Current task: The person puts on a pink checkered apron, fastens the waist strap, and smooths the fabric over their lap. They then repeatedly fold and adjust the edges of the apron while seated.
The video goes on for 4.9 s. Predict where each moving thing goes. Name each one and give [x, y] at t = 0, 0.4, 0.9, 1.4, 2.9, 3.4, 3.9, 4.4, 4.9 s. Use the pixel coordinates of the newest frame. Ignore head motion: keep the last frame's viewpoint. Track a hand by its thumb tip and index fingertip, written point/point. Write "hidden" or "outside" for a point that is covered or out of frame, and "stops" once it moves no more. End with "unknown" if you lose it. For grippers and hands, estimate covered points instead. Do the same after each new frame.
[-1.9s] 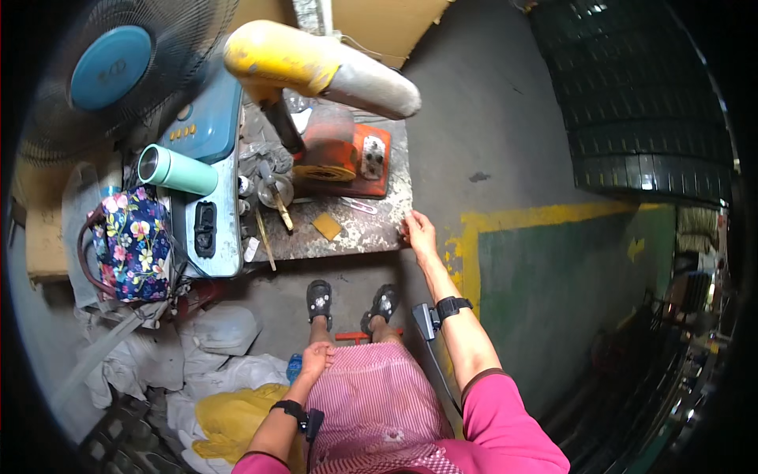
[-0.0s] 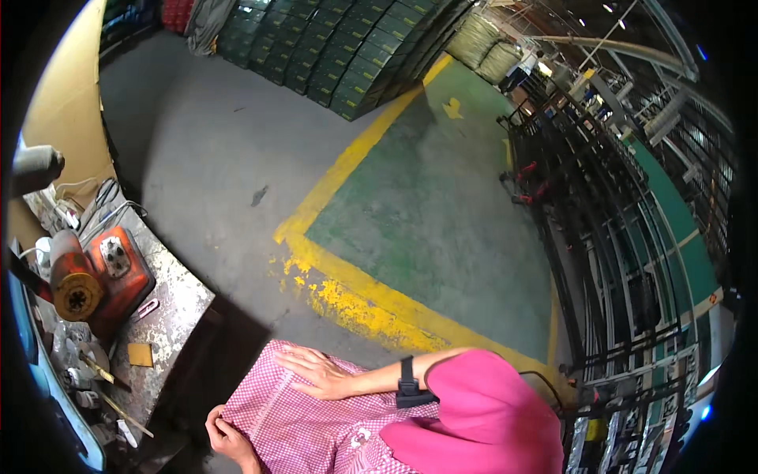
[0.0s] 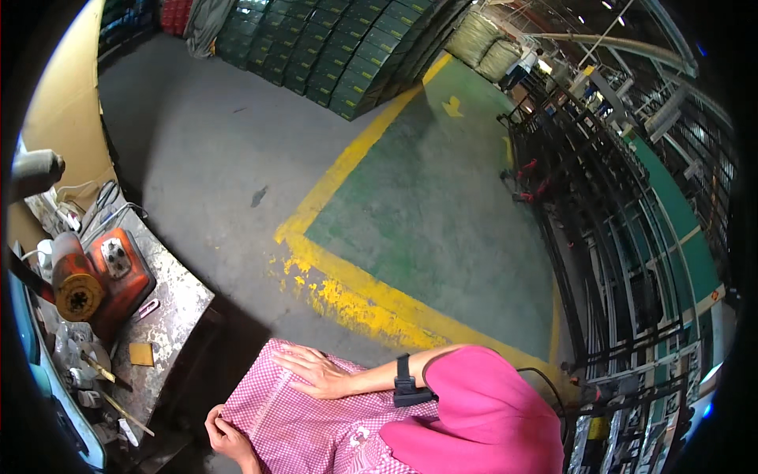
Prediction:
left hand: [216, 418]/[219, 412] [217, 420]/[219, 414] [210, 448]/[200, 442] [268, 465]/[270, 457] [232, 433]/[218, 429] [220, 422]/[214, 419] [235, 430]/[214, 423] [221, 411]/[216, 410] [223, 438]/[207, 436]
right hand: [292, 385]/[276, 357] [296, 383]/[281, 357] [302, 380]/[287, 364] [283, 323]/[284, 311] [314, 314]/[306, 300] [318, 323]/[316, 297] [354, 376]/[360, 369] [350, 336]/[355, 335] [324, 365]/[325, 356]

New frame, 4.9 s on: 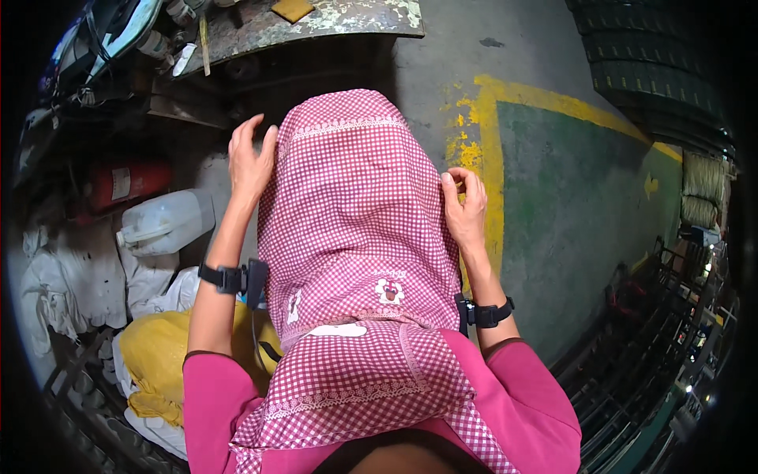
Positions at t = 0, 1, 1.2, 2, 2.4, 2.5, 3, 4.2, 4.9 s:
left hand: [274, 129]/[260, 116] [253, 227]/[259, 232] [251, 222]/[256, 226] [280, 291]/[291, 292] [274, 286]/[284, 286] [272, 284]/[280, 285] [263, 275]/[272, 274] [321, 301]/[333, 304] [290, 348]/[293, 349]
right hand: [446, 177]/[451, 174] [453, 259]/[451, 274] [470, 259]/[464, 264] [483, 287]/[474, 276] [484, 284]/[475, 278] [484, 287]/[475, 281] [475, 291]/[467, 285] [419, 314]/[403, 294] [437, 334]/[429, 327]

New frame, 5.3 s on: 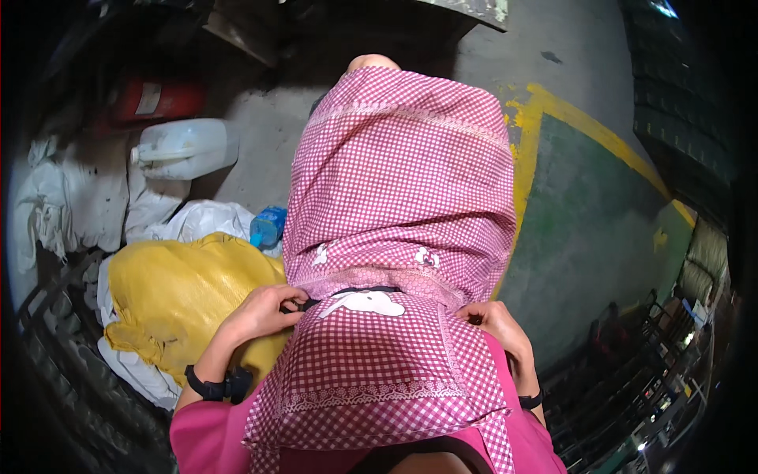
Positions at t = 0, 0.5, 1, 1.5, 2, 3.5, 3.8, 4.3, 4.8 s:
left hand: [300, 315]/[305, 296] [321, 247]/[330, 240] [341, 222]/[347, 217] [341, 229]/[348, 227] [319, 268]/[325, 265] [395, 275]/[396, 282] [386, 267]/[392, 272] [375, 208]/[377, 192] [365, 197]/[366, 174]
right hand: [459, 325]/[457, 317] [437, 314]/[438, 310] [434, 306]/[437, 311] [410, 266]/[408, 272] [398, 275]/[391, 264] [465, 320]/[452, 327] [446, 277]/[436, 286] [436, 270]/[427, 274] [441, 251]/[433, 261]

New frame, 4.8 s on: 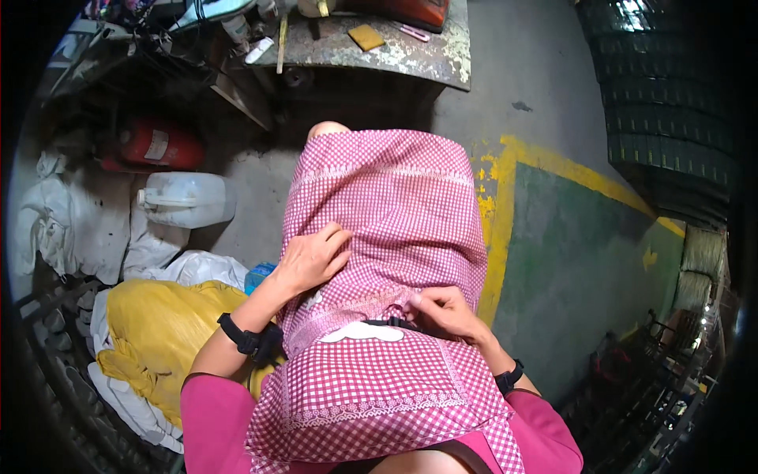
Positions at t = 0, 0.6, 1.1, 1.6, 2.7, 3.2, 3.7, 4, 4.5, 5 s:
left hand: [347, 251]/[348, 231] [304, 161]/[294, 169] [260, 115]/[257, 104] unknown
right hand: [417, 296]/[410, 306] [472, 178]/[475, 186] [479, 162]/[482, 159] [512, 105]/[511, 78] unknown

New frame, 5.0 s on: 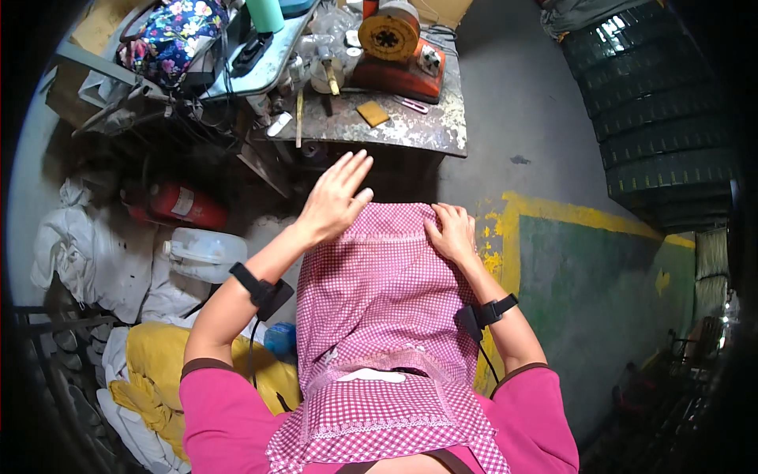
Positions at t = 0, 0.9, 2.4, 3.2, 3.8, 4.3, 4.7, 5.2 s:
left hand: [366, 193]/[367, 158] [371, 206]/[371, 182] [365, 201]/[365, 196] [363, 202]/[365, 194] [364, 202]/[364, 198] [322, 200]/[322, 193] [322, 212]/[319, 210] [326, 203]/[318, 202]

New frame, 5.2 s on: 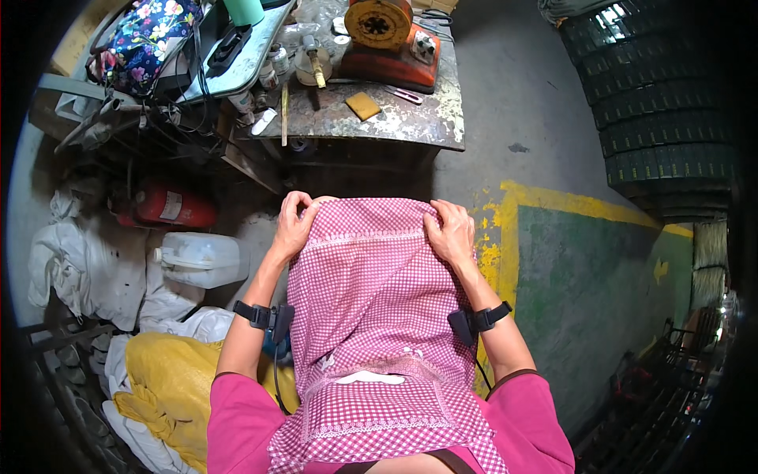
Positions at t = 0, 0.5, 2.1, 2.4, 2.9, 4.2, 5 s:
left hand: [316, 204]/[308, 203] [304, 188]/[296, 189] [320, 194]/[323, 195] [318, 194]/[321, 196] [321, 193]/[324, 194] [332, 197]/[329, 196] [331, 196]/[329, 197]
right hand: [428, 217]/[435, 203] [463, 208]/[460, 210] [488, 229]/[488, 220] [486, 271]/[471, 276] [480, 295]/[472, 295] [436, 235]/[456, 207] unknown

